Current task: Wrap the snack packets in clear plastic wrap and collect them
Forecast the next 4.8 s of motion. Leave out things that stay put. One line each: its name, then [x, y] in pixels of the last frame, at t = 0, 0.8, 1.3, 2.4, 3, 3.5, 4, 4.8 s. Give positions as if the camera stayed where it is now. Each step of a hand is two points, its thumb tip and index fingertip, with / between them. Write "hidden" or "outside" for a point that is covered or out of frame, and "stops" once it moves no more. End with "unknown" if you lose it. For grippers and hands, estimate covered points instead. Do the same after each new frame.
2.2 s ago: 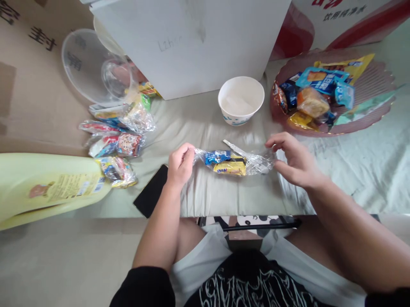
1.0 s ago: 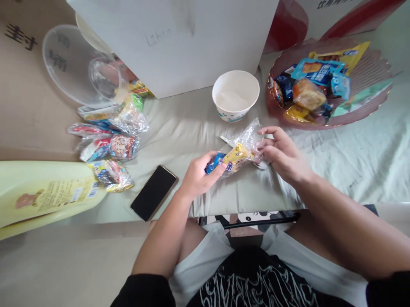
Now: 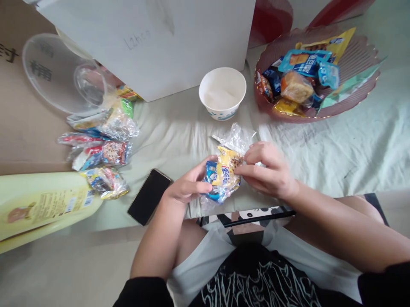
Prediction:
yellow and blue snack packets: [223, 173] [219, 157] [199, 154] [220, 163] [247, 148] [348, 52] [303, 57] [303, 57]
clear plastic wrap sheet: [227, 162] [224, 163] [215, 170] [216, 155] [204, 161] [203, 159] [214, 159] [218, 157]
left hand: [215, 185]/[225, 161] [223, 158]/[222, 150] [191, 145]/[204, 148] [202, 155]/[210, 143] [181, 154]/[189, 144] [179, 152]/[189, 146] [188, 150]/[200, 148] [188, 159]/[181, 154]
right hand: [241, 169]/[235, 174] [232, 174]/[219, 175] [252, 161]/[244, 169] [220, 172]/[219, 161] [240, 154]/[236, 147] [324, 61]/[341, 54] [328, 78]/[334, 69] [241, 157]/[244, 131]

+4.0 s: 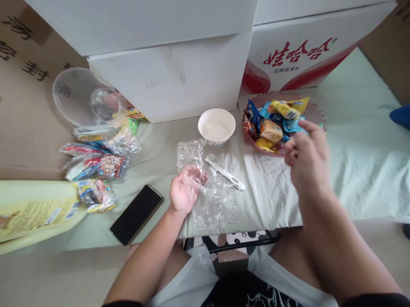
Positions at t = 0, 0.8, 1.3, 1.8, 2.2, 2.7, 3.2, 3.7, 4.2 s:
clear plastic wrap sheet: [206, 182] [210, 180] [220, 186] [217, 182] [217, 183] [215, 180] [213, 187] [207, 179] [208, 174]
left hand: [184, 171]/[195, 170] [184, 180]/[178, 174] [196, 175]/[196, 178] [174, 159]/[174, 165] [177, 161]/[181, 169] [173, 168]/[166, 160] [170, 174]/[172, 170] [167, 163]/[163, 161] [173, 170]/[170, 165]
right hand: [290, 132]/[295, 126] [229, 182]/[233, 160] [239, 170]/[243, 159] [243, 165]/[246, 151] [255, 156]/[253, 148] [256, 159]/[259, 150] [252, 169]/[248, 170] [240, 173]/[235, 162] [242, 171]/[241, 156]

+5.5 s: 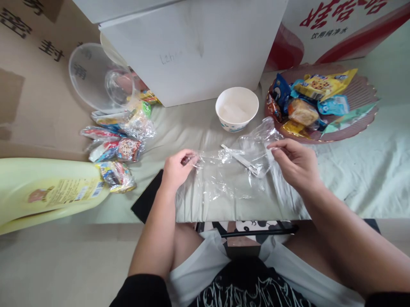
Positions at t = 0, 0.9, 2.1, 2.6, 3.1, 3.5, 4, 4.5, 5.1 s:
clear plastic wrap sheet: [232, 166] [227, 175] [221, 171] [230, 172] [231, 195] [230, 194] [237, 170] stops
left hand: [198, 159]/[195, 156] [178, 165]/[172, 171] [182, 145]/[177, 151] [195, 161]/[186, 155] [216, 172]/[211, 165] [217, 170]/[214, 163] [199, 153]/[200, 139] [217, 162]/[207, 144] [216, 165]/[217, 155]
right hand: [272, 150]/[267, 150] [264, 158]/[266, 168] [263, 160]/[257, 146] [273, 147]/[274, 144] [255, 166]/[248, 161] [243, 183]/[235, 170] [259, 157]/[260, 150] [253, 160]/[252, 155] [256, 162]/[250, 165]

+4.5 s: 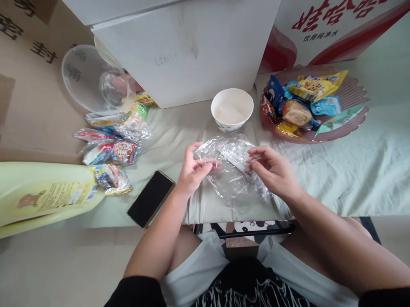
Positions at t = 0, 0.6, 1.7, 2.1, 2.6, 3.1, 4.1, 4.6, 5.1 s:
clear plastic wrap sheet: [232, 169] [235, 171] [230, 174] [229, 175] [224, 167] [226, 175] [233, 162] [242, 160] [233, 167]
left hand: [213, 164]/[203, 145] [212, 166]/[213, 156] [209, 164]/[209, 166] [200, 156]/[202, 161] [200, 152]/[199, 158] [212, 174]/[220, 164] [202, 160]/[200, 156] [213, 166]/[221, 157] [217, 165]/[219, 164]
right hand: [249, 161]/[247, 156] [252, 163]/[246, 166] [252, 165]/[251, 168] [248, 165]/[246, 150] [242, 173]/[242, 160] [252, 162]/[253, 150] [242, 167]/[249, 171] [243, 171]/[248, 176] [239, 172]/[240, 177]

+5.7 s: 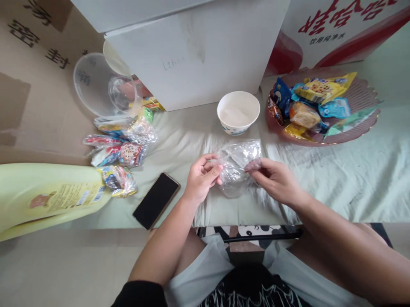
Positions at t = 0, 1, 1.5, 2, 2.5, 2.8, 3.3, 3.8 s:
clear plastic wrap sheet: [237, 166] [236, 165] [239, 167] [237, 169] [230, 177] [239, 178] [238, 178] [232, 175]
left hand: [222, 166]/[217, 160] [227, 173]/[226, 174] [226, 171]/[224, 175] [224, 173]/[225, 161] [234, 181]/[234, 169] [232, 180]/[233, 174] [232, 175]/[225, 165] [228, 176]/[222, 170]
right hand: [249, 171]/[245, 173] [248, 175]/[248, 163] [251, 168]/[249, 156] [249, 170]/[244, 163] [241, 180]/[236, 177] [246, 178]/[241, 164] [244, 182]/[241, 177] [246, 177]/[242, 178]

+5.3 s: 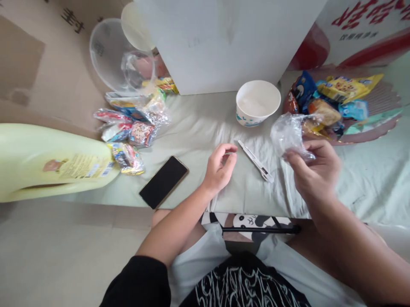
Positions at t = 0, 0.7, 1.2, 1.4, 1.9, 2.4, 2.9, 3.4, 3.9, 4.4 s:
clear plastic wrap sheet: [288, 138] [251, 109] [252, 104] [252, 101] [253, 95] stops
plastic-wrapped yellow pastry bundle: [154, 109] [154, 109] [154, 109] [151, 113] [172, 110] [254, 154] [250, 152] [248, 147] [221, 138] [245, 143]
left hand: [236, 153]/[238, 151] [221, 152]/[221, 154] [228, 158]/[227, 165] [228, 161]/[229, 166] [231, 160]/[233, 164] [252, 161]/[257, 156] [263, 180]/[236, 129] [252, 159]/[234, 136] [220, 137]/[208, 131] [248, 153]/[229, 139]
right hand: [284, 151]/[294, 152] [238, 77]/[247, 104] [193, 94]/[203, 94] [157, 116]/[144, 114] [176, 119]/[172, 108] unknown

